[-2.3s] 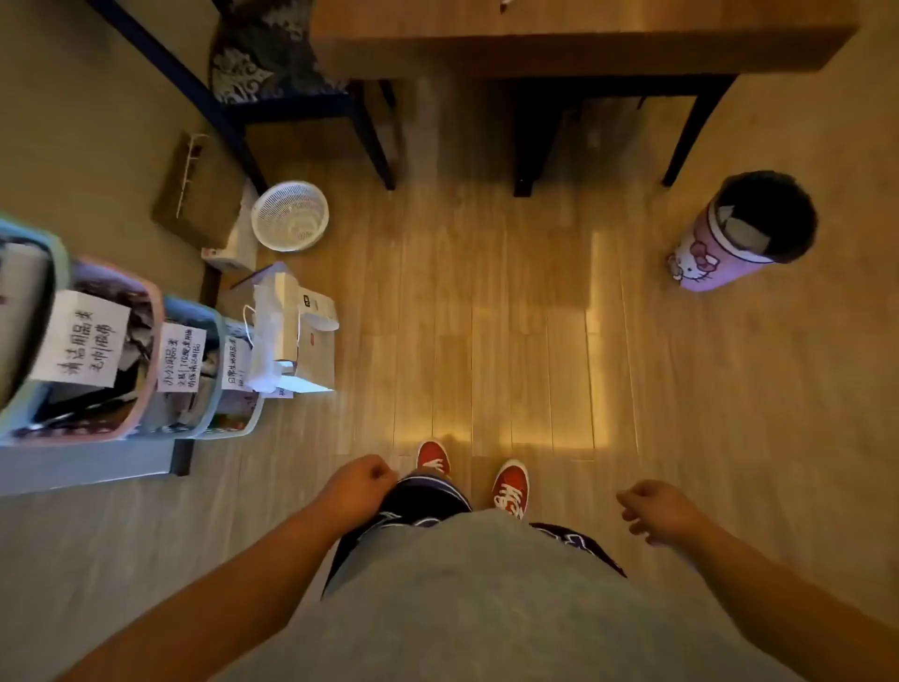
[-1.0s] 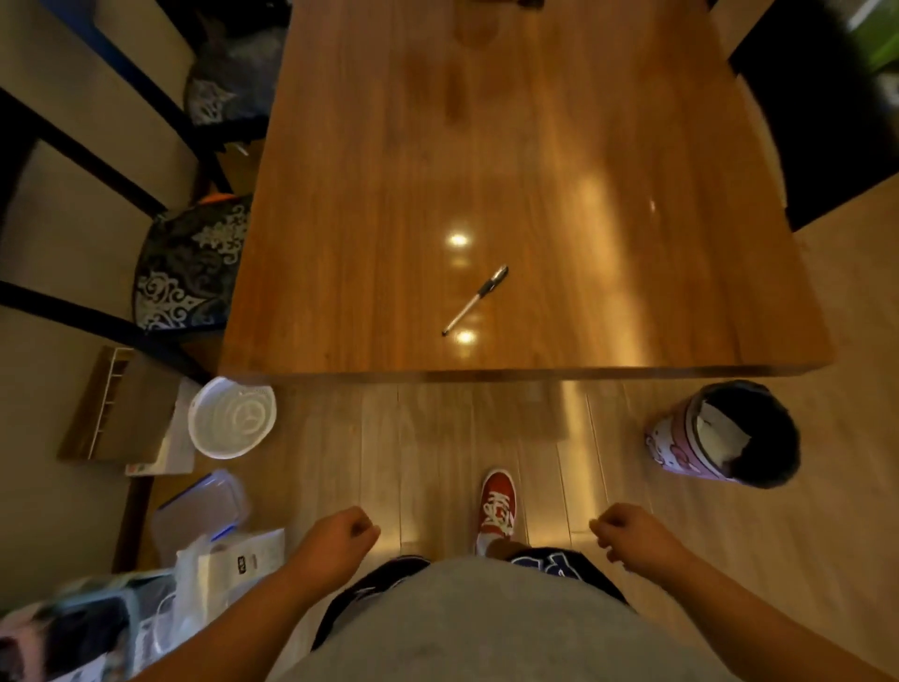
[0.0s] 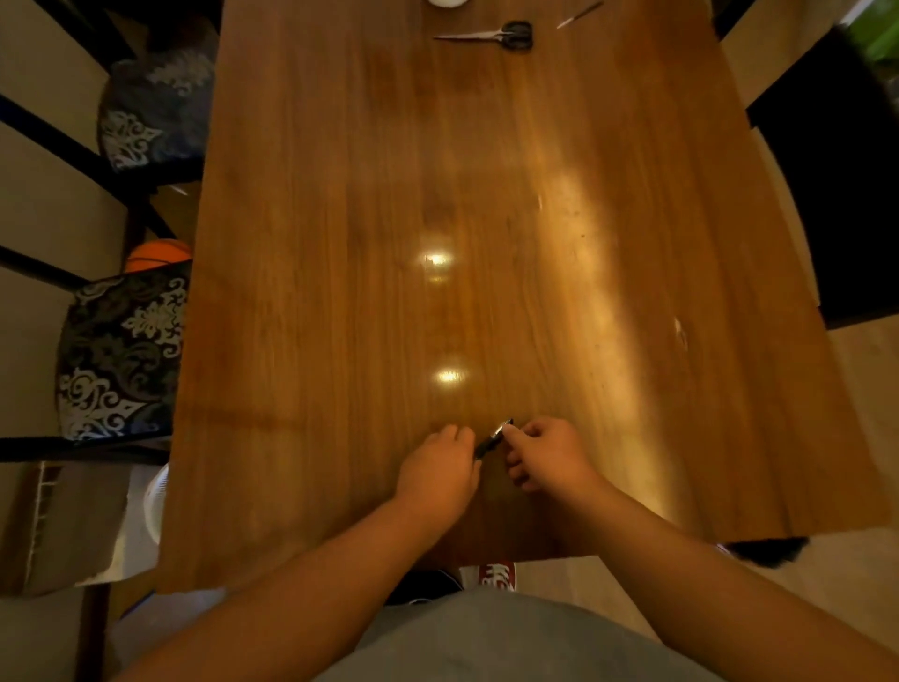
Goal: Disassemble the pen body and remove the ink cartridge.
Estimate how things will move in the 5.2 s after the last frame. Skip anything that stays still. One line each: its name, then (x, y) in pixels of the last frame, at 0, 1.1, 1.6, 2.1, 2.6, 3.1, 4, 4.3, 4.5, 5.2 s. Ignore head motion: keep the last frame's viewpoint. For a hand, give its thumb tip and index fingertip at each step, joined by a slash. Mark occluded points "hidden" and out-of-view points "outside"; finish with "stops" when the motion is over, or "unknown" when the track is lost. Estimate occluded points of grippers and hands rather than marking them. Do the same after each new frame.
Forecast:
clear pen barrel with black grip: (480, 450) (511, 577) (512, 616) (450, 527) (405, 461) (392, 442) (385, 406) (391, 409) (404, 418) (481, 439)
pen cap with black clip: (501, 430) (539, 572) (542, 608) (473, 510) (429, 447) (416, 429) (561, 395) (521, 410) (516, 419) hidden
small metal pen tip cone: hidden hidden hidden hidden hidden hidden (402, 386) (407, 388) (416, 400) (496, 426)
left hand: (482, 455)/(472, 443) (512, 595)/(512, 605) (514, 634)/(520, 651) (449, 541)/(451, 566) (401, 471)/(396, 491) (389, 452)/(386, 467) (383, 414)/(386, 434) (390, 417)/(397, 434) (400, 427)/(408, 441) (482, 449)/(480, 460)
right hand: (502, 425)/(508, 442) (532, 553)/(539, 582) (538, 591)/(542, 614) (471, 492)/(469, 519) (426, 427)/(423, 455) (416, 407)/(407, 437) (561, 382)/(558, 391) (525, 408)/(531, 414) (517, 415)/(534, 419) (492, 414)/(495, 429)

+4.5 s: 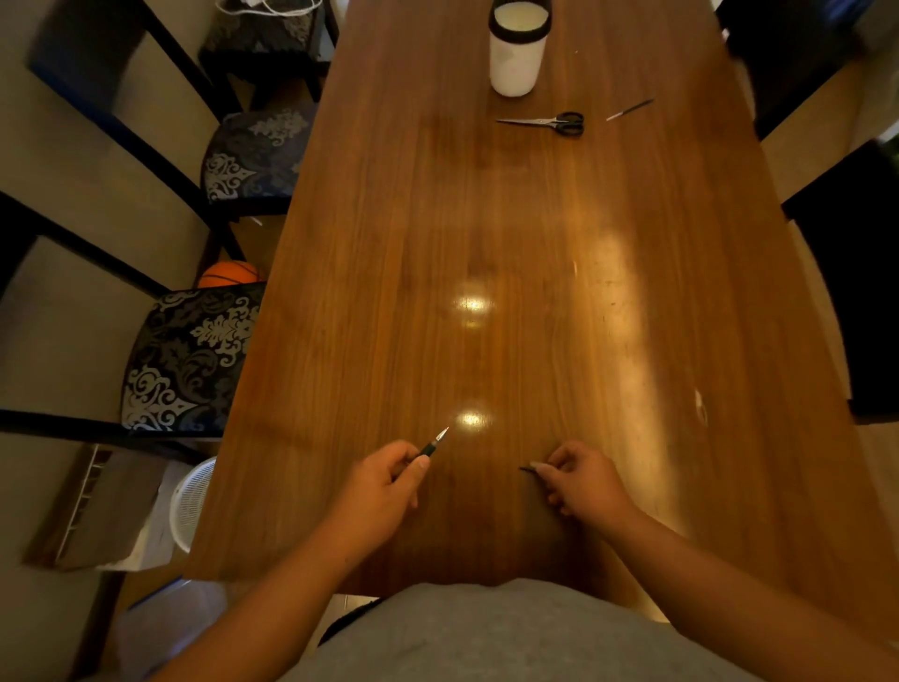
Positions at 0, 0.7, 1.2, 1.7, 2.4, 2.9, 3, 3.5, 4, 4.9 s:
clear pen barrel with black grip: (427, 450) (496, 480) (499, 487) (487, 481) (489, 490) (494, 489) (494, 488) (482, 475) (479, 455) (461, 469)
small metal pen tip cone: (441, 435) (509, 467) (514, 474) (508, 473) (511, 484) (513, 482) (514, 481) (534, 443) (543, 414) (543, 435)
empty clear ink cartridge: hidden hidden hidden hidden hidden hidden hidden (513, 456) (505, 438) (481, 453)
left hand: (423, 457)/(429, 471) (495, 487)/(492, 497) (495, 495)/(492, 512) (488, 496)/(482, 499) (489, 506)/(488, 504) (493, 503)/(492, 503) (491, 501)/(491, 504) (479, 487)/(483, 495) (476, 465)/(478, 474) (456, 478)/(462, 485)
right hand: (532, 464)/(548, 470) (508, 456)/(509, 470) (512, 459)/(518, 479) (511, 461)/(514, 473) (510, 474)/(519, 496) (513, 475)/(521, 491) (514, 477)/(518, 487) (528, 453)/(525, 450) (538, 418)/(532, 417) (541, 449)/(544, 445)

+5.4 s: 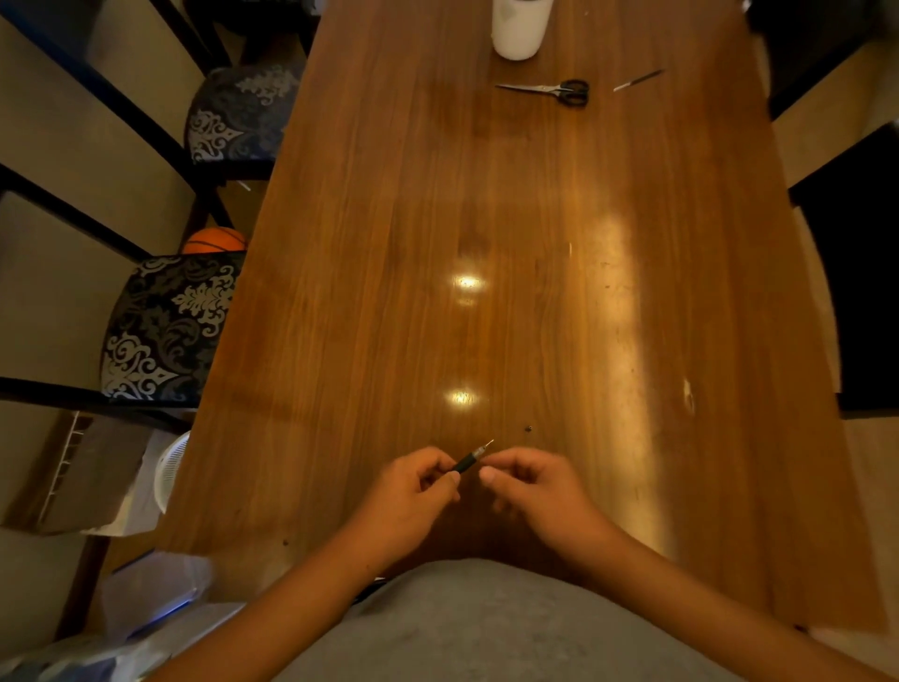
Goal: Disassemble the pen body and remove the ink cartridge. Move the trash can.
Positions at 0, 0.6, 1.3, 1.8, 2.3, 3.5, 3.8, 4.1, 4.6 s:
clear pen barrel with black grip: (464, 463) (439, 470) (409, 476) (399, 480) (396, 477) (440, 422) (440, 429) (431, 439) (431, 439)
empty clear ink cartridge: (487, 444) (465, 448) (477, 417) (482, 441) stops
left hand: (456, 473)/(466, 481) (431, 480)/(441, 485) (400, 487)/(407, 493) (393, 490)/(400, 496) (389, 488)/(390, 498) (441, 432)/(427, 442) (439, 448)/(415, 459) (412, 576)/(395, 582) outside
right hand: (482, 474)/(476, 468) (453, 458)/(445, 457) (498, 386)/(499, 385) (478, 409)/(485, 421) (474, 401)/(487, 413) (547, 528)/(570, 457) (543, 532)/(572, 477) (547, 646)/(550, 638) outside

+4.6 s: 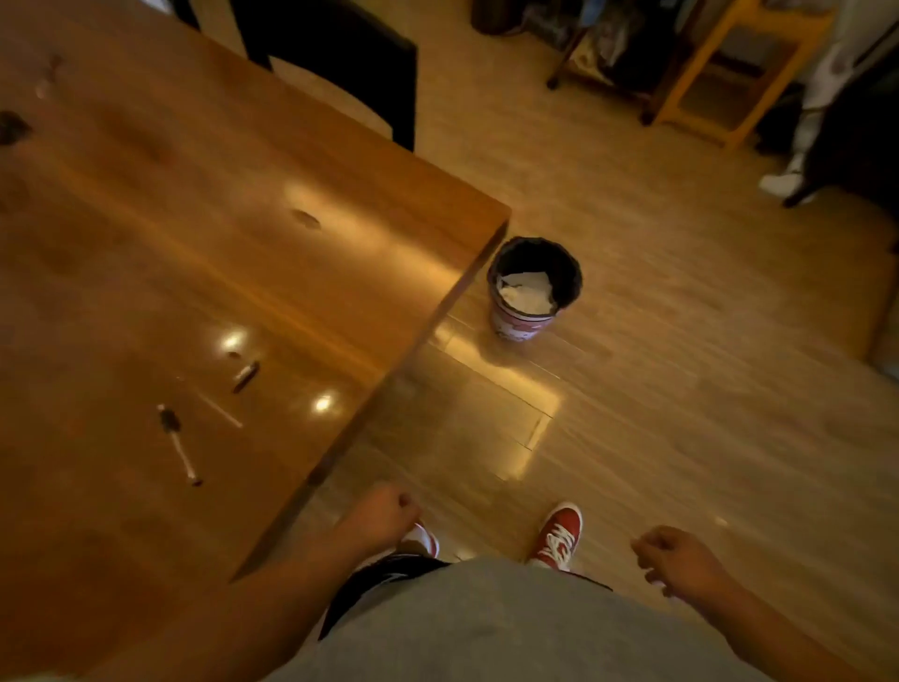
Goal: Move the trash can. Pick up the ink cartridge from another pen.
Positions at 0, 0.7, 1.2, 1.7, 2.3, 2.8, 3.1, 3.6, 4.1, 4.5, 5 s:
left hand: (414, 506)/(410, 527) (561, 397)/(558, 405) (639, 217)/(633, 220) (691, 133)/(694, 140) (587, 117)/(589, 125) outside/(534, 2) outside (417, 14)/(423, 20) outside outside outside
right hand: (633, 546)/(639, 562) (789, 418)/(790, 431) (856, 314)/(863, 325) (871, 175)/(889, 182) (701, 20)/(710, 24) outside outside outside outside outside outside

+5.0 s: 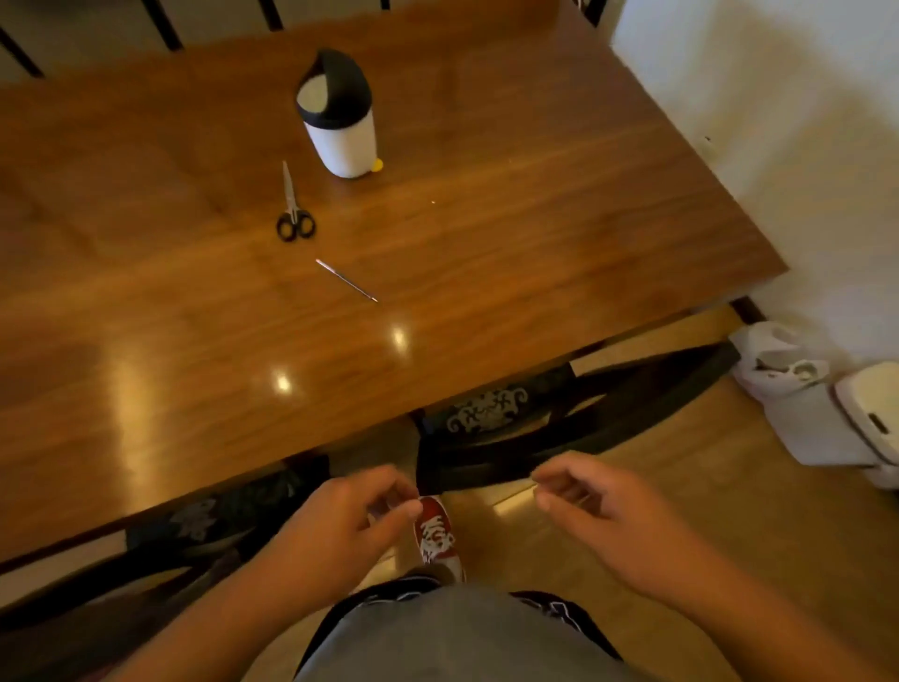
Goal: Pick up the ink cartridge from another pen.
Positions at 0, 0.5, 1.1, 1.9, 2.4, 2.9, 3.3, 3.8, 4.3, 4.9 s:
full dark ink cartridge: (347, 280) (347, 280) (359, 289) (415, 306) (440, 397) (414, 637) outside outside outside outside
left hand: (420, 507)/(425, 501) (385, 364)/(340, 329) (389, 346)/(339, 321) (378, 361)/(345, 336) (385, 483)/(380, 486) outside outside outside outside outside
right hand: (535, 500)/(525, 479) (387, 315)/(394, 313) (362, 277)/(356, 276) (422, 312)/(409, 313) (452, 406)/(443, 418) (430, 636)/(434, 661) outside outside outside outside

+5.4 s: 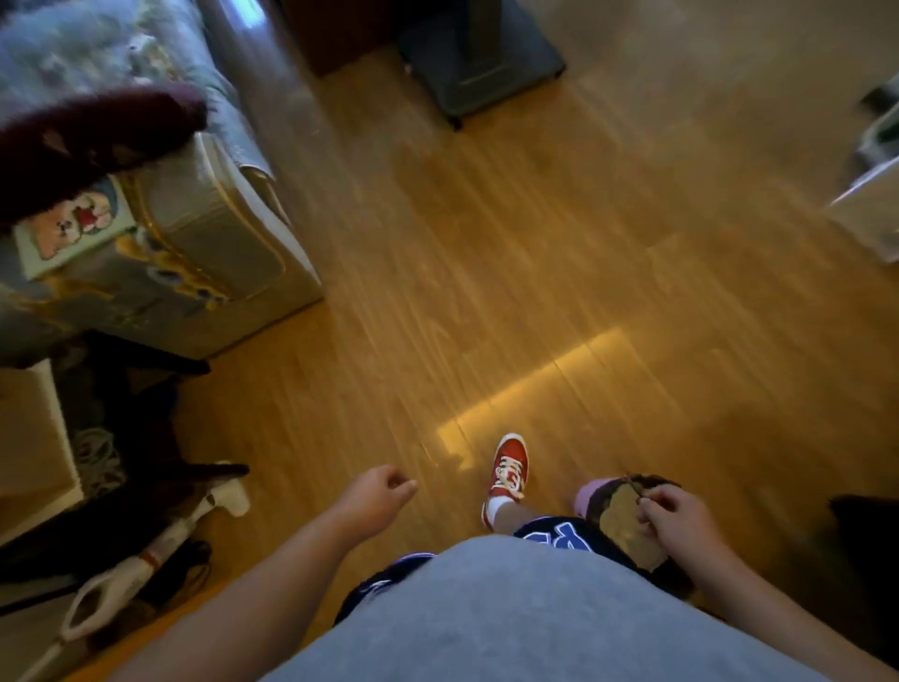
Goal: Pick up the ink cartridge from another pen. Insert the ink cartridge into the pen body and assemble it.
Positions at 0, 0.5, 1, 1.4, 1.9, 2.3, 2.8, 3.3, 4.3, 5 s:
full dark ink cartridge: (638, 491) (611, 271) (739, 256) (852, 283) outside outside outside outside outside outside
left hand: (416, 481)/(409, 492) (402, 353)/(394, 366) (531, 154)/(518, 164) (706, 126)/(691, 129) (808, 94)/(797, 91) outside outside outside outside outside
right hand: (640, 502)/(633, 504) (616, 283)/(613, 285) (739, 267)/(728, 271) (850, 290)/(834, 292) outside outside outside outside outside outside

